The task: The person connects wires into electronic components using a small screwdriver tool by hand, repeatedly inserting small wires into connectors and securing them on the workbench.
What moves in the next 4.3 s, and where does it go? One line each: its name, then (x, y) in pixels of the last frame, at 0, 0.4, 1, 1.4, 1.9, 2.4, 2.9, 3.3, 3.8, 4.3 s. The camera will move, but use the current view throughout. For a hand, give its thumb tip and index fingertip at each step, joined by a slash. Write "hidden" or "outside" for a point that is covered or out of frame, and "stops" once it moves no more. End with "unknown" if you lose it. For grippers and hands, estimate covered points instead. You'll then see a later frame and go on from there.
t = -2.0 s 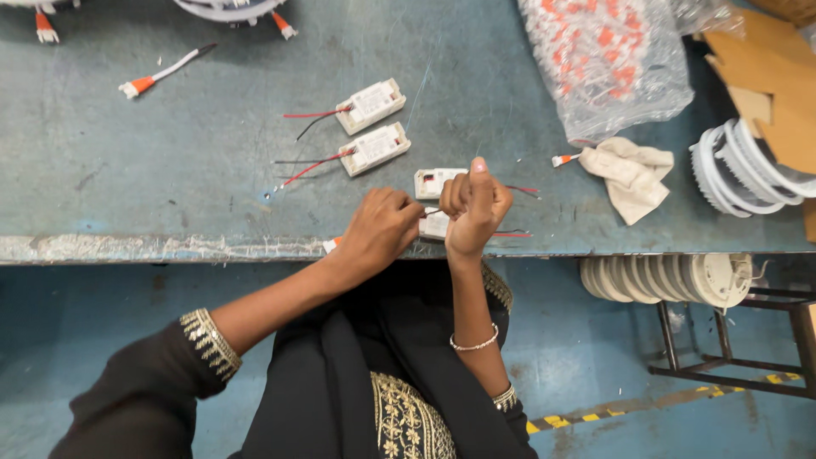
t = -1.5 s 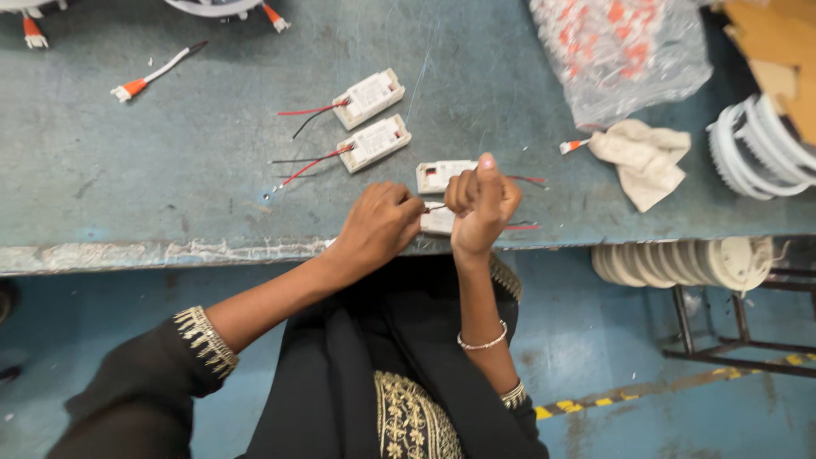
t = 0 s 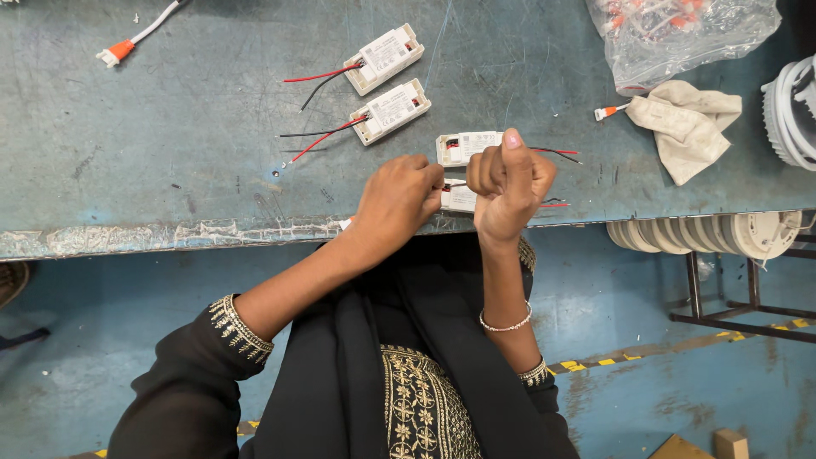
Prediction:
white lead with orange connector: (347, 223) (360, 220) (344, 220) (339, 200) (339, 201) (340, 203) (340, 204) (349, 208) (349, 211) (348, 215)

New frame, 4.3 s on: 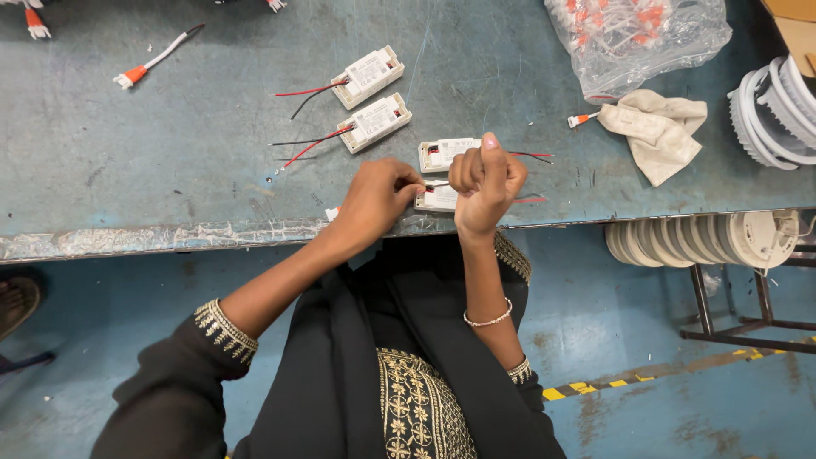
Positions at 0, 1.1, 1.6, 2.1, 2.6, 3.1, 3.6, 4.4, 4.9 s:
small green-handled screwdriver: (456, 182) (458, 179) (506, 177) (485, 192) (534, 30) hidden hidden hidden hidden
white LED driver with red and black wires: (445, 196) (445, 196) (455, 192) (455, 189) outside outside outside stops
white lead with orange connector: (334, 213) (353, 214) (342, 214) (349, 192) outside outside outside stops
left hand: (423, 191)/(418, 184) (417, 206)/(424, 192) (425, 189)/(424, 181) (414, 188)/(420, 177) (382, 88)/(380, 63) (375, 100)/(370, 73) (365, 106)/(321, 30) (383, 89)/(376, 147) (364, 90)/(365, 141)
right hand: (494, 138)/(487, 186) (492, 137)/(486, 181) (478, 171)/(488, 176) (443, 206)/(448, 169) (490, 42)/outside outside (537, 149)/(529, 143) (622, 36)/(633, 13) (657, 32)/(673, 19)

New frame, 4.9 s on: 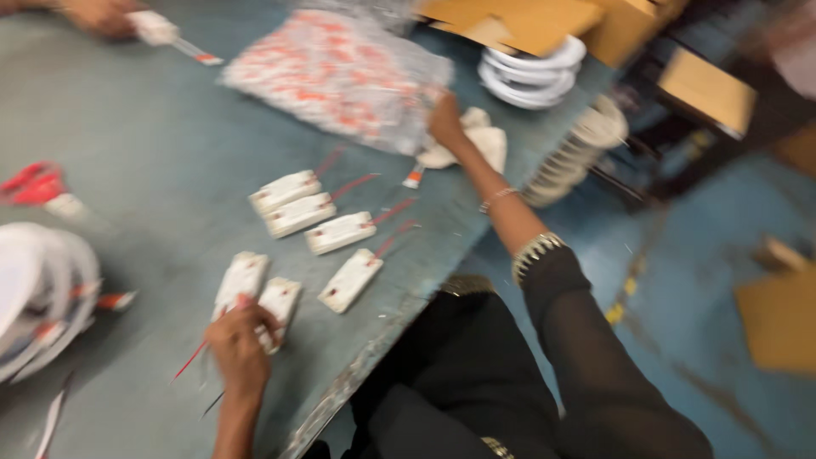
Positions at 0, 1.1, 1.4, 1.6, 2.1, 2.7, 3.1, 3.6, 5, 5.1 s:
small green-handled screwdriver: hidden (439, 295) (428, 305) (423, 305) (397, 323) (405, 287) (374, 304) (364, 314) (375, 303) (375, 304)
white LED driver with red and black wires: (351, 280) (351, 280) (351, 280) (351, 280) (351, 280) (364, 312) (367, 323) stops
white lead with orange connector: hidden (394, 309) (385, 318) (379, 316) (357, 383) (331, 355) (346, 350) (350, 350) (351, 339) (351, 339)
left hand: (242, 297)/(277, 326) (381, 321)/(381, 306) (381, 323)/(383, 315) (377, 319)/(376, 313) (346, 322)/(350, 318) (345, 329)/(342, 328) (355, 328)/(349, 327) (360, 330)/(352, 329) (365, 325)/(358, 321) (365, 325)/(358, 321)
right hand: (407, 91)/(408, 78) (405, 292)/(395, 294) (392, 305)/(385, 301) (389, 301)/(383, 298) (365, 318)/(367, 314) (382, 293)/(377, 285) (390, 243)/(406, 283) (368, 270)/(396, 301) (386, 250)/(409, 287) (385, 253)/(408, 288)

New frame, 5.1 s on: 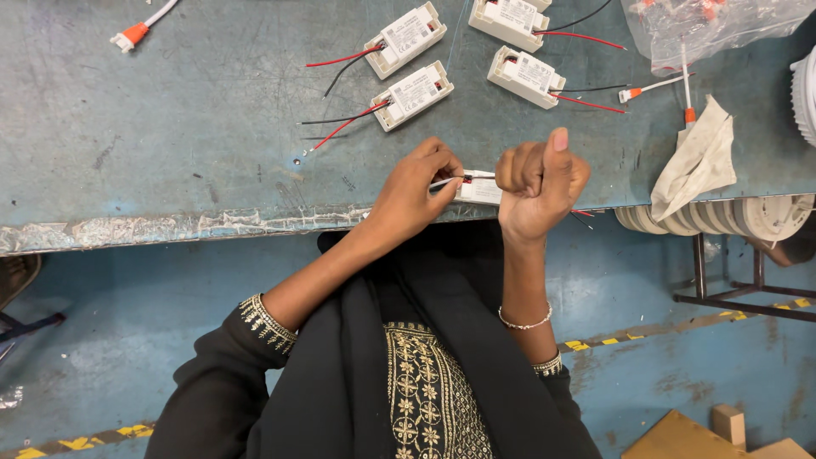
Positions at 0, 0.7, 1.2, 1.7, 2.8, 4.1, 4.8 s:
white lead with orange connector: (437, 184) (442, 190) (376, 238) (372, 235) (435, 195) (370, 185) (368, 197)
right hand: (569, 141)/(540, 192) (555, 128)/(534, 181) (548, 128)/(529, 181) (541, 128)/(524, 180) (535, 125)/(520, 176) stops

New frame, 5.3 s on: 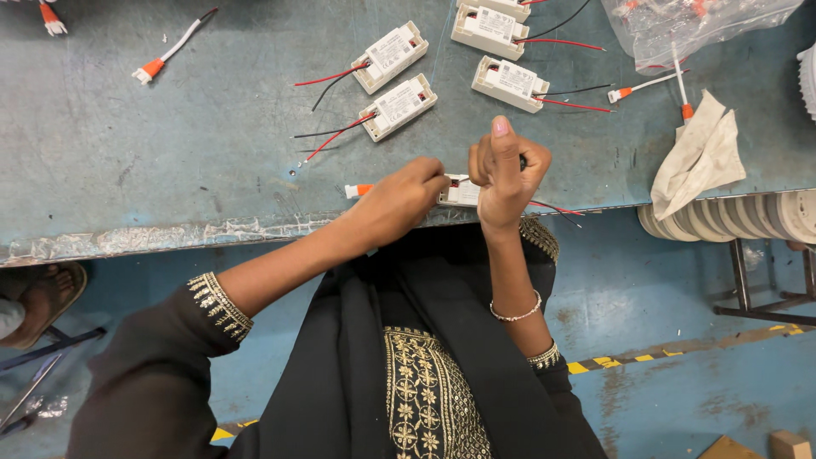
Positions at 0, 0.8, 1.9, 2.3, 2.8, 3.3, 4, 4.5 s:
small green-handled screwdriver: (479, 175) (502, 201) (653, 106) (699, 77) (589, 156) (538, 198) (512, 172) (503, 157)
white LED driver with red and black wires: (467, 191) (473, 192) outside outside hidden hidden hidden hidden
white LED driver with red and black wires: (510, 84) (510, 84) (510, 84) (510, 84) (510, 84) (510, 84) (510, 84) (472, 146)
white lead with orange connector: (685, 99) (685, 99) (685, 99) (678, 74) (542, 172) (441, 219) (417, 214) hidden
left hand: (437, 199)/(445, 186) (435, 198)/(448, 174) (378, 211)/(382, 203) (379, 213)/(384, 207) (440, 166)/(448, 141) (482, 181)/(487, 171) (449, 148)/(452, 147) (438, 154)/(440, 157)
right hand: (504, 126)/(501, 175) (475, 208)/(481, 172) outside (665, 77)/(681, 72) (552, 158)/(549, 163) (499, 180)/(494, 171) (488, 146)/(488, 150) (473, 161)/(486, 118)

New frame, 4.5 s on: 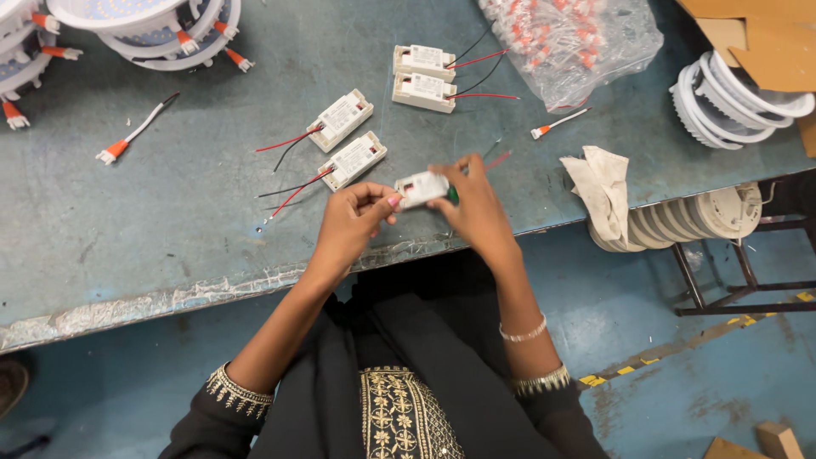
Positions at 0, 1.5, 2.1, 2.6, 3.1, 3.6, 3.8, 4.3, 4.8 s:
small green-handled screwdriver: (453, 195) (440, 186) (432, 188) (434, 188) (447, 190) (437, 191) stops
white LED driver with red and black wires: (423, 189) (421, 205) stops
white lead with orange connector: hidden (392, 206) (393, 210) (394, 210) (393, 212) (392, 213) (395, 215) (350, 253) (347, 252)
left hand: (395, 199)/(397, 201) (403, 200)/(399, 199) (404, 201)/(399, 201) (405, 202)/(402, 201) (411, 208)/(406, 201) stops
right hand: (428, 202)/(433, 164) (484, 132)/(474, 182) (455, 137)/(457, 183) (459, 136)/(460, 181) (485, 135)/(481, 183) (464, 140)/(468, 187) (457, 139)/(462, 185) (453, 140)/(459, 184) (447, 137)/(454, 182)

